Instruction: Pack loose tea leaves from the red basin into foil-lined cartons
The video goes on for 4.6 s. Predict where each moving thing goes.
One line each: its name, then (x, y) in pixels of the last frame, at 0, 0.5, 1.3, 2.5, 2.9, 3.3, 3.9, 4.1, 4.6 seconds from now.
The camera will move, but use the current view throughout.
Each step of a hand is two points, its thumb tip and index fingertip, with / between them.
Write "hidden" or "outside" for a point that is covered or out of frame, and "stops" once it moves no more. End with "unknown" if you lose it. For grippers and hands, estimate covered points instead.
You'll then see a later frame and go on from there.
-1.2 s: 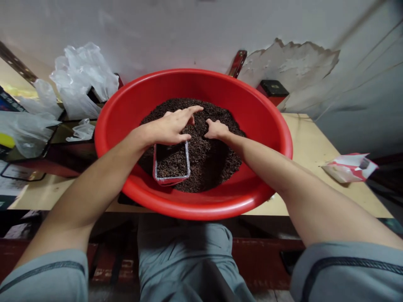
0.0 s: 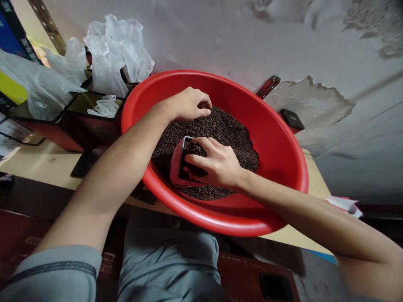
clear plastic liner bag: (181, 163) (181, 163) (181, 163) (181, 163) (181, 163) (181, 163) (191, 162) (188, 157) (186, 156)
left hand: (207, 113)/(210, 111) (200, 113)/(203, 110) (194, 115)/(196, 114) (191, 120)/(192, 120) (190, 119)/(187, 121) (218, 136)/(184, 107) (197, 177)/(212, 131) (187, 172)/(212, 128) (203, 159)/(204, 113)
right hand: (188, 168)/(183, 159) (180, 159)/(170, 150) (190, 147)/(177, 138) (202, 123)/(198, 116) (234, 101)/(199, 121) (223, 130)/(229, 113) (216, 131)/(212, 125) (213, 146)/(208, 137) (198, 166)/(191, 162)

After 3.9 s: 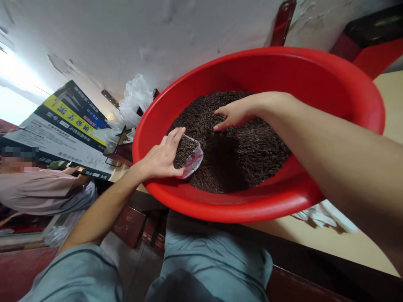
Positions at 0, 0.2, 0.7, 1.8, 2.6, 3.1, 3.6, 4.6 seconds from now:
clear plastic liner bag: (191, 158) (187, 154) (186, 154) (180, 134) (176, 133) (181, 137) (188, 143) (184, 149)
left hand: (185, 170)/(186, 127) (176, 167)/(189, 124) (175, 153)/(178, 114) (154, 136)/(161, 123) (131, 118)/(136, 105) (165, 149)/(165, 142) (175, 148)/(180, 146) (177, 165)/(177, 138)
right hand: (209, 122)/(213, 115) (208, 137)/(209, 129) (193, 160)/(191, 158) (196, 117)/(192, 104) (193, 89)/(192, 82) (179, 160)/(171, 133) unknown

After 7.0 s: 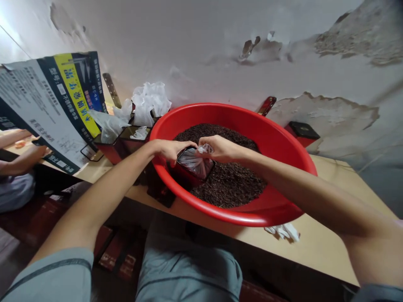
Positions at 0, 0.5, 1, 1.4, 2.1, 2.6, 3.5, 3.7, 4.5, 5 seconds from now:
red rectangular tea tin: (191, 170) (195, 172) (196, 173) (197, 174) (197, 175) (194, 171) (192, 169) (192, 173) (200, 168) (198, 168)
clear plastic liner bag: (195, 160) (199, 163) (197, 162) (199, 163) (200, 168) (195, 162) (194, 162) hidden hidden hidden
black tin lid with gold emblem: hidden hidden hidden hidden hidden hidden hidden (197, 154) (198, 160) (200, 162)
left hand: (176, 164)/(196, 150) (195, 166)/(200, 150) (195, 166)/(197, 157) (196, 167)/(196, 161) (202, 164)/(198, 158) (144, 160)/(139, 154) unknown
right hand: (197, 156)/(202, 156) (205, 159)/(202, 159) (202, 160)/(205, 166) (204, 161)/(203, 165) (204, 166)/(202, 154) (201, 167)/(198, 159) (200, 166)/(197, 160) (204, 168)/(197, 162) (218, 164)/(207, 159) (209, 159)/(204, 162)

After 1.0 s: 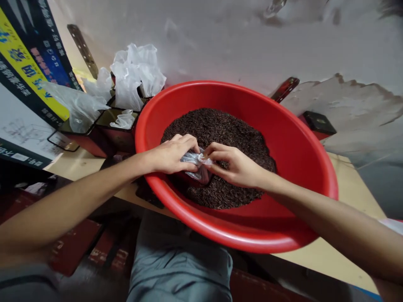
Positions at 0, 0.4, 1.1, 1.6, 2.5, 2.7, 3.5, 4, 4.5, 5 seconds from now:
red rectangular tea tin: (194, 174) (196, 174) (196, 174) (192, 170) (191, 169) (191, 174) (205, 172) (201, 170) (195, 169) (197, 171)
black tin lid with gold emblem: hidden hidden hidden hidden hidden (200, 158) (199, 162) (200, 163) (194, 162) (197, 168)
left hand: (194, 167)/(197, 154) (195, 168)/(195, 159) (202, 164)/(198, 154) (123, 166)/(116, 157) unknown
right hand: (205, 164)/(207, 171) (205, 163)/(205, 167) (205, 167)/(202, 151) (201, 168)/(197, 156) (201, 168)/(196, 157) (204, 170)/(196, 159) (225, 170)/(210, 159) (212, 160)/(205, 162) (208, 158)/(208, 165) (201, 183)/(198, 158)

